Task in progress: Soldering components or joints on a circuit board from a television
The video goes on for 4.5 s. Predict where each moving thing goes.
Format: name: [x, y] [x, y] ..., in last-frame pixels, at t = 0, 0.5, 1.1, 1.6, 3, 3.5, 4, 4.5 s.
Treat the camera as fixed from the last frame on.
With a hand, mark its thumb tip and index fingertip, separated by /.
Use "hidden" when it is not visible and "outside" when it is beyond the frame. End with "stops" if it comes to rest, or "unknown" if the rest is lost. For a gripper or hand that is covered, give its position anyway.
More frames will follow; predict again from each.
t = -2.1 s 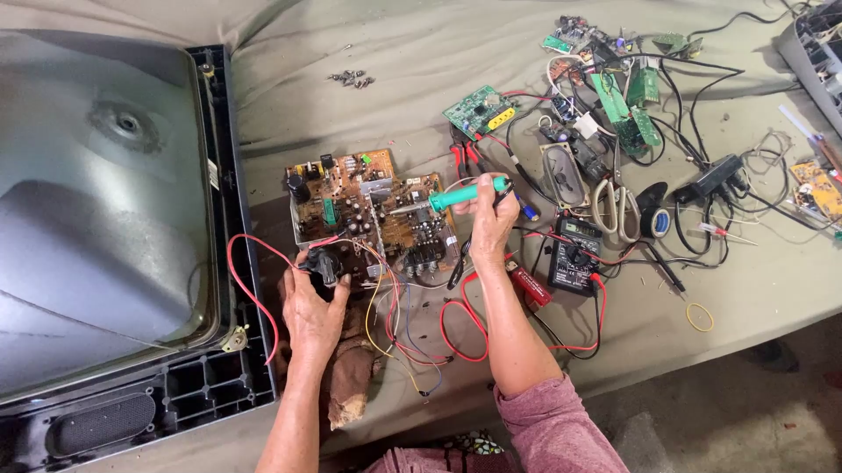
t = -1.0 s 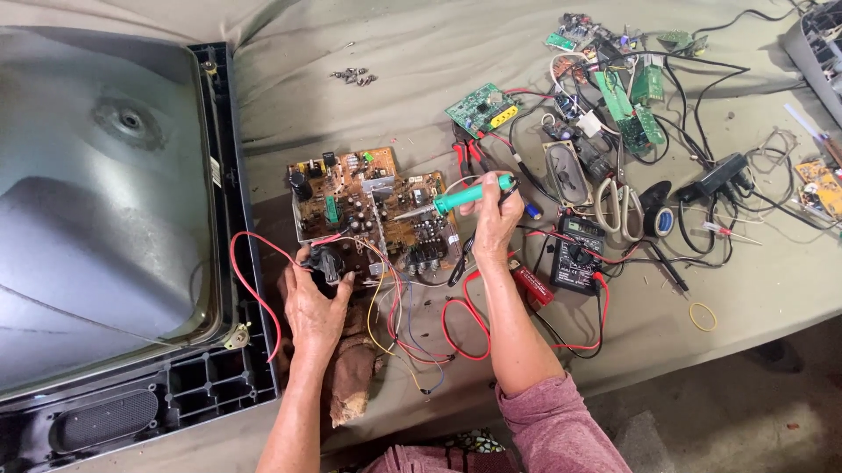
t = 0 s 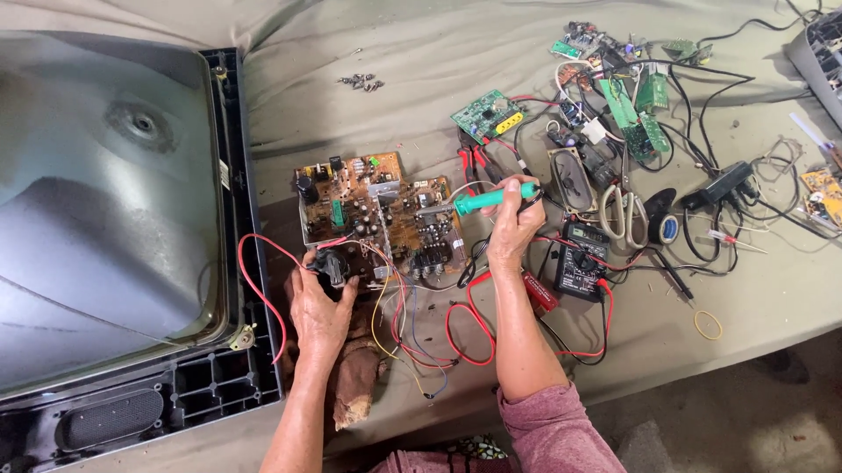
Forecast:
green-handled soldering iron: [479, 201] [468, 202] [463, 203] [465, 205] [452, 198] stops
right hand: [515, 182]/[501, 187] [500, 186]/[489, 190] [492, 188]/[485, 191] [497, 188]/[487, 191] [482, 185]/[473, 188] stops

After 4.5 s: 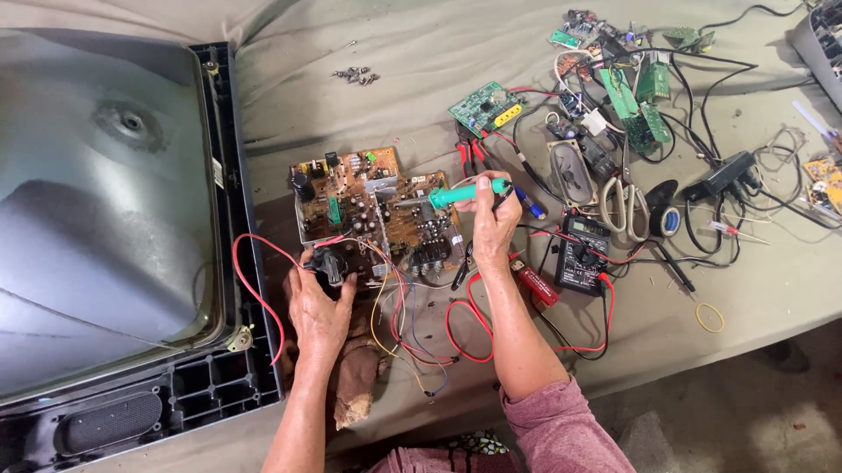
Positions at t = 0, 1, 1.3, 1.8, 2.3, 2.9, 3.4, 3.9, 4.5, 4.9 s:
green-handled soldering iron: [453, 196] [459, 198] [459, 198] [477, 199] [468, 198] [461, 200] [459, 200] [482, 200] [473, 202] [482, 204]
right hand: [484, 179]/[472, 182] [494, 179]/[479, 183] [493, 179]/[479, 183] [516, 178]/[503, 176] [503, 180]/[494, 180] [491, 185]/[485, 184] [488, 188]/[483, 184] [519, 182]/[510, 176] [509, 183]/[500, 179] [520, 185]/[511, 181]

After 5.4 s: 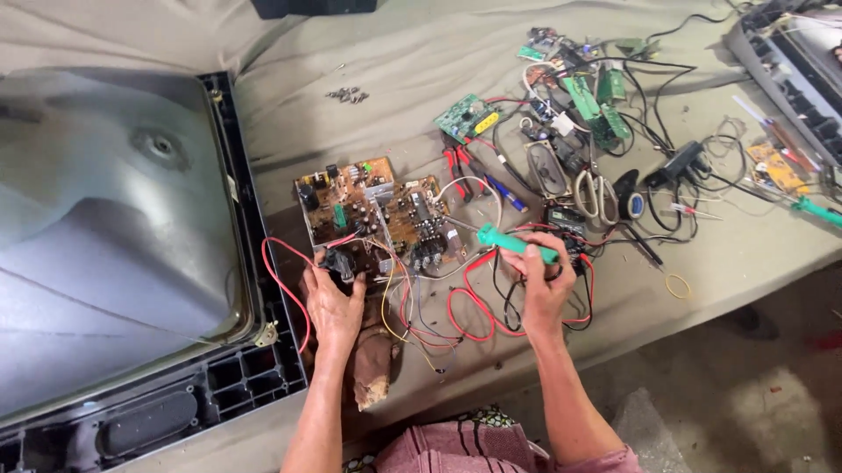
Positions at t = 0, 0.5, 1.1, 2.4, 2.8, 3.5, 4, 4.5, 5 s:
green-handled soldering iron: [501, 240] [467, 258] [460, 254] [458, 253] [458, 252] stops
right hand: [532, 245]/[530, 240] [480, 266]/[483, 258] [472, 264]/[476, 255] [473, 261]/[475, 253] [474, 261]/[476, 254] [479, 259]/[481, 252] [486, 251]/[488, 246] [476, 253]/[479, 248] [479, 253]/[481, 248]

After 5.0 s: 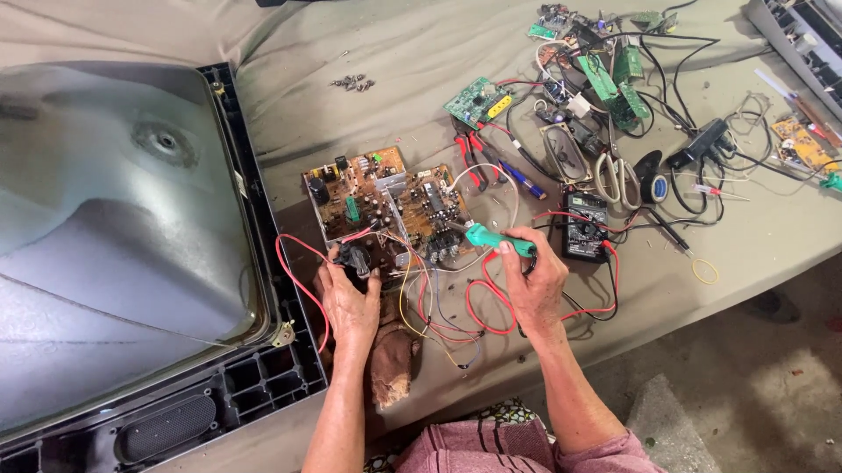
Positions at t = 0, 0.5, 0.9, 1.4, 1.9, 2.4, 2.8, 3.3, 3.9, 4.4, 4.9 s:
green-handled soldering iron: [488, 238] [490, 237] [488, 236] [486, 236] [483, 236] [491, 235] [497, 233] [492, 226] [492, 211] [487, 195] [476, 180]
right hand: [504, 242]/[507, 237] [509, 235]/[513, 232] [506, 233]/[509, 230] [503, 234]/[507, 231] [501, 236]/[505, 233] [511, 233]/[515, 230] [524, 230]/[525, 227] [517, 218]/[518, 213] [525, 195]/[520, 192] [517, 170]/[508, 173] [499, 147]/[491, 156]

